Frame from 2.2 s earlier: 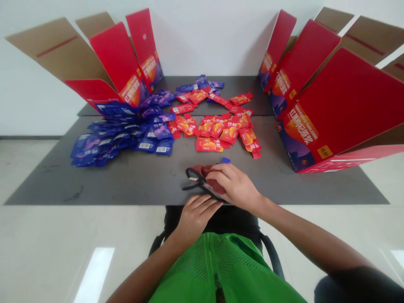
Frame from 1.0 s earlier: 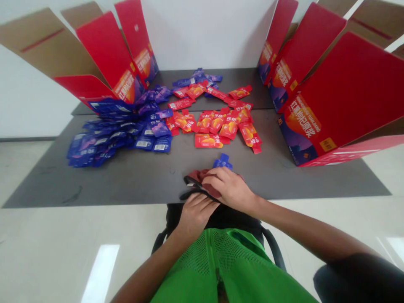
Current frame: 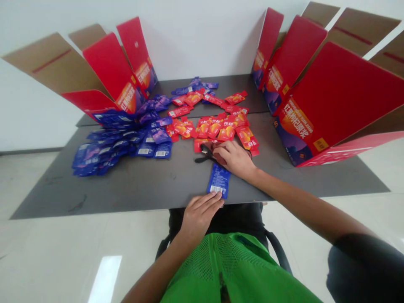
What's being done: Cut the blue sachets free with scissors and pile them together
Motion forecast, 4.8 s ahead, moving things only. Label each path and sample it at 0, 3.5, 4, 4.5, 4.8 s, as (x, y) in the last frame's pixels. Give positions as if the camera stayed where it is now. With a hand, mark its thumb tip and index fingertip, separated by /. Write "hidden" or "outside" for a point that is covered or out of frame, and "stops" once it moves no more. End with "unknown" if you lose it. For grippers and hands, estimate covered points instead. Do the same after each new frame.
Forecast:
reddish-brown cloth with black trim: (213, 154) hidden hidden hidden (264, 158)
blue sachet: hidden hidden hidden (223, 61) (239, 138)
left hand: (218, 208)/(225, 202) (214, 93)/(211, 88) (216, 88)/(213, 83) (220, 66)/(218, 66) (230, 142)/(236, 136)

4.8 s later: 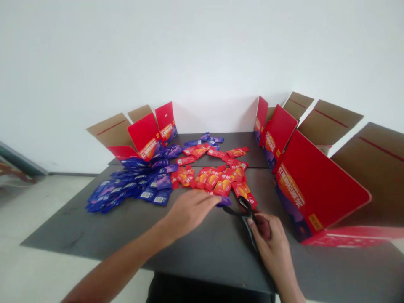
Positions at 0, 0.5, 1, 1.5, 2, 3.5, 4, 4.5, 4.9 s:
reddish-brown cloth with black trim: (255, 224) (255, 224) (194, 254) (196, 245) (203, 226) (251, 228) (259, 224) (260, 227) (250, 228)
blue sachet: (222, 200) (216, 246) (217, 227) (220, 222) (211, 257) (215, 246) (210, 249) (203, 247) (205, 248)
left hand: (213, 203)/(221, 198) (197, 267)/(213, 259) (209, 297)/(218, 283) (204, 297)/(215, 285) (204, 294)/(215, 284) (209, 282)/(218, 263) (200, 271)/(207, 261) (192, 251)/(188, 232) (193, 286)/(196, 269)
right hand: (251, 222)/(255, 217) (253, 223)/(258, 218) (200, 253)/(200, 244) (203, 245)/(199, 236) (206, 233)/(203, 225) (248, 230)/(253, 223) (259, 227)/(267, 222) (257, 227)/(264, 222) (247, 228)/(252, 223)

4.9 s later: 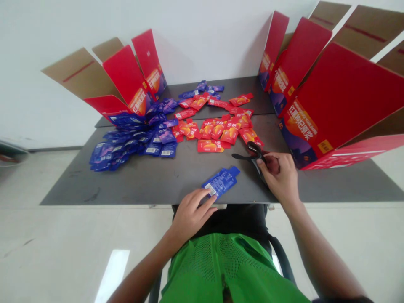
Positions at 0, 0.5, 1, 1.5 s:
reddish-brown cloth with black trim: (262, 162) (220, 169) (211, 175) (205, 181)
blue sachet: (220, 183) (215, 186) (212, 192) (228, 168)
right hand: (260, 161)/(264, 158) (222, 172)/(222, 165) (214, 177)/(212, 171) (209, 182)/(205, 175)

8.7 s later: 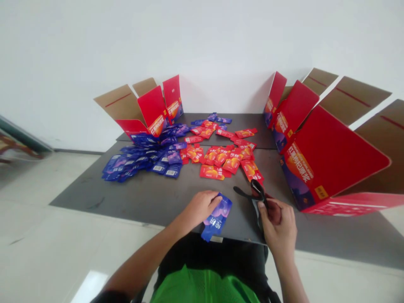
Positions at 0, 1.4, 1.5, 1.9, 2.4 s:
reddish-brown cloth with black trim: (264, 206) (199, 208) (204, 205) (197, 204) (211, 189)
blue sachet: (217, 215) (220, 195) (208, 224) (216, 192) (212, 215)
left hand: (221, 197)/(220, 199) (202, 243)/(211, 235) stops
right hand: (261, 205)/(268, 202) (207, 208)/(204, 202) (208, 207)/(206, 201) (205, 207)/(201, 201) (211, 195)/(209, 188)

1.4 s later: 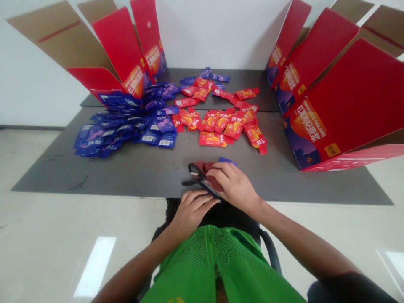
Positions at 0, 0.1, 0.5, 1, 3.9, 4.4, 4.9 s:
reddish-brown cloth with black trim: (206, 177) (210, 173) (204, 173) (218, 157) hidden hidden (267, 167)
blue sachet: (225, 162) (215, 191) (221, 160) (218, 182) (156, 106) hidden hidden
left hand: (211, 208)/(219, 200) (211, 208)/(219, 200) (212, 208)/(218, 200) (212, 207)/(219, 199) (153, 109)/(157, 110) (147, 117)/(154, 116) (157, 119)/(154, 115)
right hand: (214, 176)/(210, 170) (214, 175)/(211, 169) (212, 175)/(208, 169) (218, 163)/(216, 155) unknown

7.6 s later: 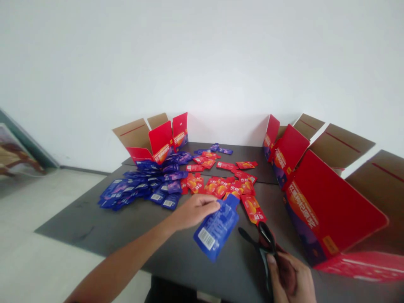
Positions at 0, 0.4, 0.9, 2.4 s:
reddish-brown cloth with black trim: hidden (270, 252) (267, 255) (215, 218)
blue sachet: (217, 228) (213, 261) (217, 255) (216, 253)
left hand: (221, 203)/(211, 214) (216, 241)/(218, 246) (211, 268)/(217, 248) (205, 294)/(214, 281)

